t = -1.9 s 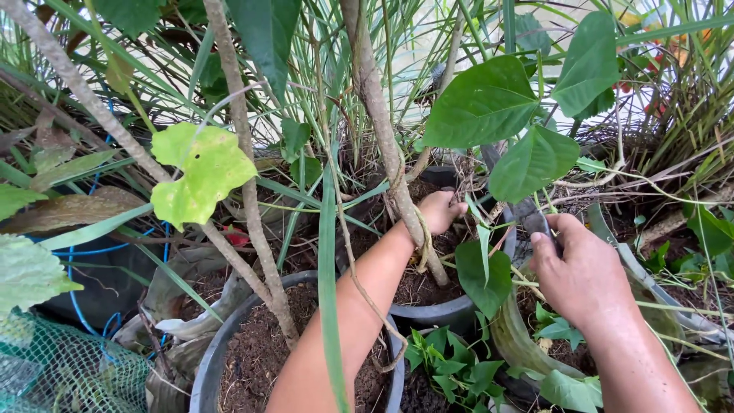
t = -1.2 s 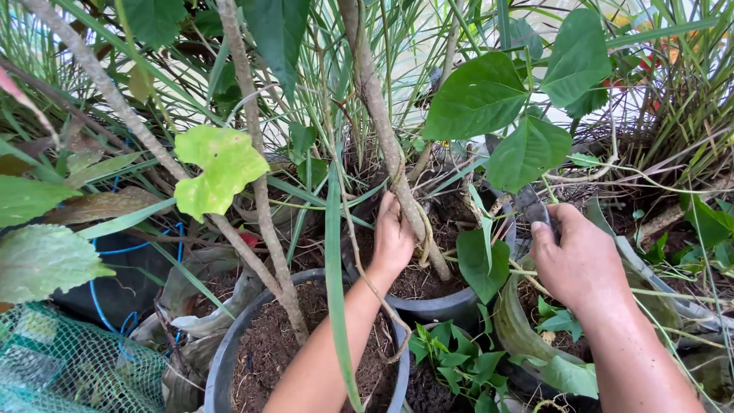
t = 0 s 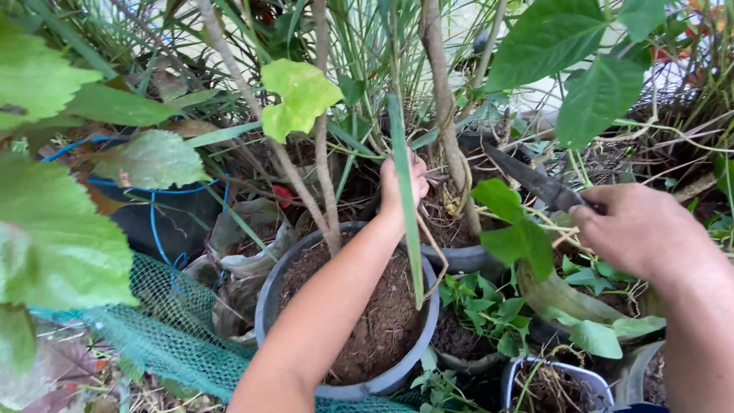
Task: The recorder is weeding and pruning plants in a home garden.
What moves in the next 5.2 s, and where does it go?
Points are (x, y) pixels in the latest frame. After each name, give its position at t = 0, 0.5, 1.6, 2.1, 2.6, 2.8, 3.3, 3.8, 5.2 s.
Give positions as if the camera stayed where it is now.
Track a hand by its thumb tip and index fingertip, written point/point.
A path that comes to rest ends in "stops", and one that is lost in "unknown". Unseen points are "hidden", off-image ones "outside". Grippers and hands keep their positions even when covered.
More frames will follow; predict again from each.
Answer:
knife with dark handle: (548, 190) (565, 220) hidden (394, 300) (312, 299) (277, 310) (224, 358) (174, 348) (341, 323)
handful of dry twigs and weeds: (421, 174) (357, 200) (210, 319) (145, 366) (97, 386) (101, 382) outside hidden hidden
left hand: (401, 150)/(409, 163) (355, 195)/(363, 211) (202, 314)/(214, 326) (119, 362)/(134, 372) (69, 384)/(82, 388) (65, 380)/(82, 381) outside (86, 340)/(69, 337) (281, 302)/(281, 300)
right hand: (579, 215)/(585, 203) (608, 243)/(610, 237) unknown

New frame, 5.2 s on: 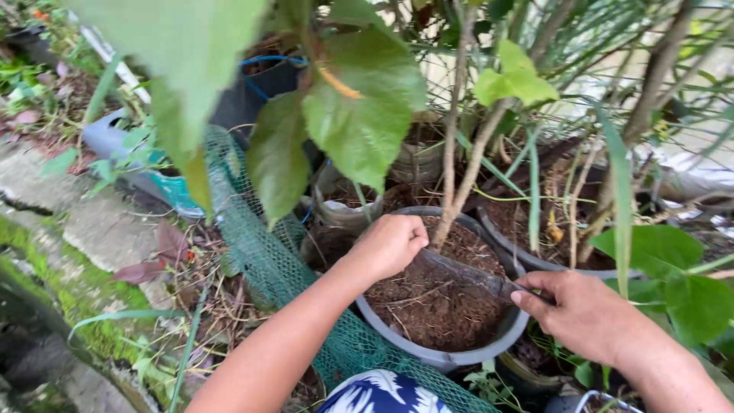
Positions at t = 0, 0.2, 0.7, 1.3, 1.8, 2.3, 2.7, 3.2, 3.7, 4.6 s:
knife with dark handle: (482, 279) (531, 284) (624, 307) (719, 273) (703, 228) (691, 226) (690, 222) (693, 220) (691, 215) (680, 222)
left hand: (424, 243)/(421, 241) (479, 235)/(475, 234) (529, 191)/(532, 190) (538, 198)/(529, 197) (568, 203)/(556, 206) (562, 208)/(553, 211) (532, 217)/(527, 222) (514, 224)/(511, 229) (507, 239)/(506, 240) (547, 198)/(552, 190)
right hand: (513, 300)/(516, 299) (566, 307)/(573, 316) (669, 332)/(664, 333) outside outside (720, 255)/(728, 254) (723, 254)/(733, 252) (725, 251)/(733, 251) (723, 248)/(730, 250) (702, 245)/(708, 241)

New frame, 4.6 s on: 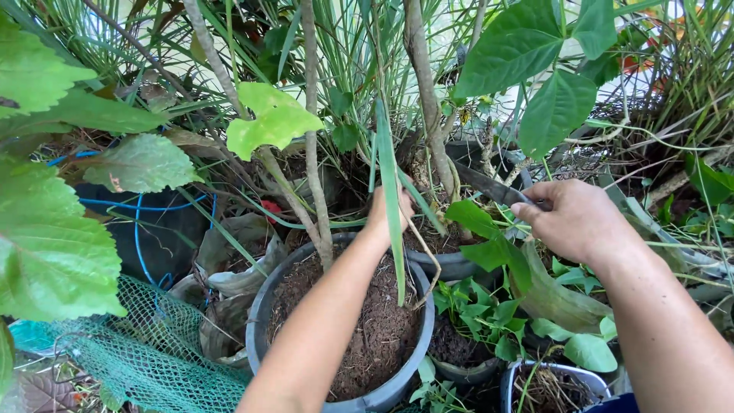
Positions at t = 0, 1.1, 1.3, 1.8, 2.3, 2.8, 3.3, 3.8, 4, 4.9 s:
knife with dark handle: (498, 192) (502, 198) (501, 196) (499, 198) (504, 197) (502, 193) (504, 187) (495, 178) (498, 195) (403, 293)
thin dry brown twig: hidden hidden hidden hidden hidden hidden (391, 177) (380, 183) (378, 207) (315, 324)
left hand: (405, 195)/(409, 185) (408, 179)/(405, 185) (407, 180)/(402, 185) (404, 179)/(401, 180) (396, 183)/(395, 183) (401, 188)/(401, 188) (392, 176)/(392, 169) (374, 156)/(371, 149) (375, 181)/(376, 176) (289, 341)/(288, 326)
right hand: (517, 210)/(527, 200) (514, 213)/(523, 208) (516, 212)/(523, 205) (514, 215)/(523, 204) (515, 211)/(525, 205) (518, 210)/(527, 205) (519, 206)/(525, 206) (495, 208)/(489, 206) (472, 229)/(474, 219) (414, 343)/(410, 331)

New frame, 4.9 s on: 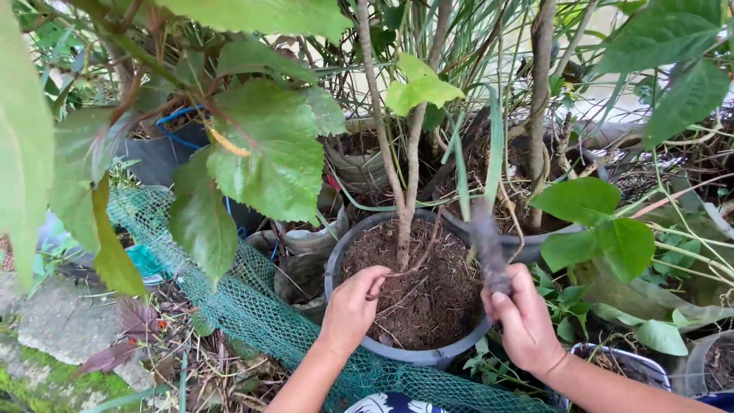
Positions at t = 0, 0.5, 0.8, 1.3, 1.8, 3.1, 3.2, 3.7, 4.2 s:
knife with dark handle: (490, 252) (406, 270) (388, 258) (301, 282) (258, 320) (327, 293) (340, 291) (461, 281) (524, 263)
thin dry brown twig: (404, 271) (314, 286) (271, 289) (167, 306) (134, 305) hidden hidden hidden hidden
left hand: (378, 283)/(381, 269) (296, 296)/(304, 290) (240, 309)/(246, 304) (141, 320)/(150, 322) (77, 314)/(81, 321) (201, 292)/(203, 292) (238, 287)/(240, 291) (388, 274)/(387, 274) (460, 219)/(460, 217)
right hand: (497, 297)/(493, 286) (435, 295)/(431, 280) (417, 282)/(412, 269) (336, 294)/(331, 278) (297, 330)/(301, 321) (354, 305)/(352, 290) (371, 303)/(366, 288) (497, 292)/(490, 276) (558, 276)/(550, 264)

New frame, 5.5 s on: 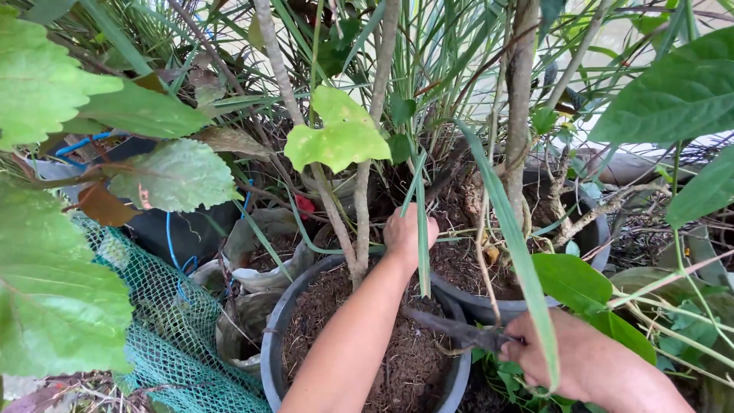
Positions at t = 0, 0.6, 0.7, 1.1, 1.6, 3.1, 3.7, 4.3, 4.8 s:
knife with dark handle: (468, 333) (506, 325) (532, 295) (523, 248) (509, 257) hidden hidden hidden hidden
left hand: (429, 219)/(421, 221) (413, 212)/(417, 222) (419, 222)/(415, 218) (417, 221)/(408, 211) (418, 206)/(422, 197) (444, 187)/(448, 182) (463, 189)/(462, 175) (530, 196)/(536, 192) (515, 204)/(521, 202)
right hand: (511, 353)/(510, 361) (558, 337)/(551, 357) (576, 318)/(561, 338) (560, 280)/(548, 296) (524, 287)/(525, 284) (508, 289)/(513, 280) (514, 295)/(517, 276) (510, 295)/(512, 278) (506, 298)/(513, 273)

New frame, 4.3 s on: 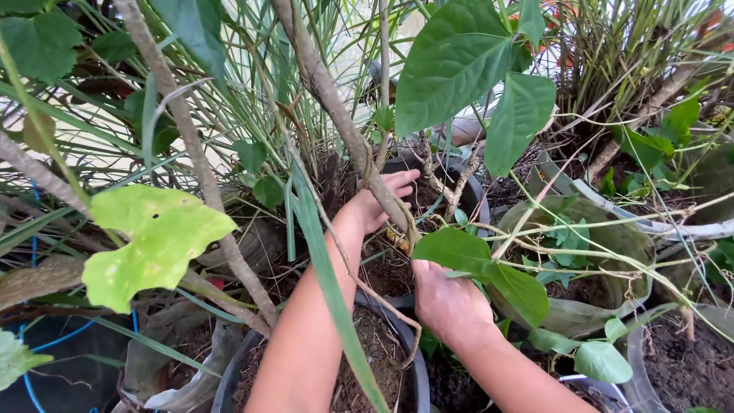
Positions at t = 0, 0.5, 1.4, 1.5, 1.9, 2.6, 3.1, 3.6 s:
knife with dark handle: hidden hidden hidden hidden hidden (577, 324) (648, 242) (666, 149)
left hand: (410, 181)/(415, 174) (407, 189)/(412, 185) (409, 198)/(418, 189) (397, 203)/(409, 193) (390, 235)/(392, 225) (375, 348)/(366, 345) (475, 312)/(465, 313) (472, 209)/(465, 201)
right hand: (429, 284)/(425, 266) (427, 288)/(424, 261) (431, 289)/(426, 250) (431, 293)/(428, 262) (479, 333)/(467, 301) (658, 354)/(658, 359) outside/(698, 273) (675, 165)/(643, 172)

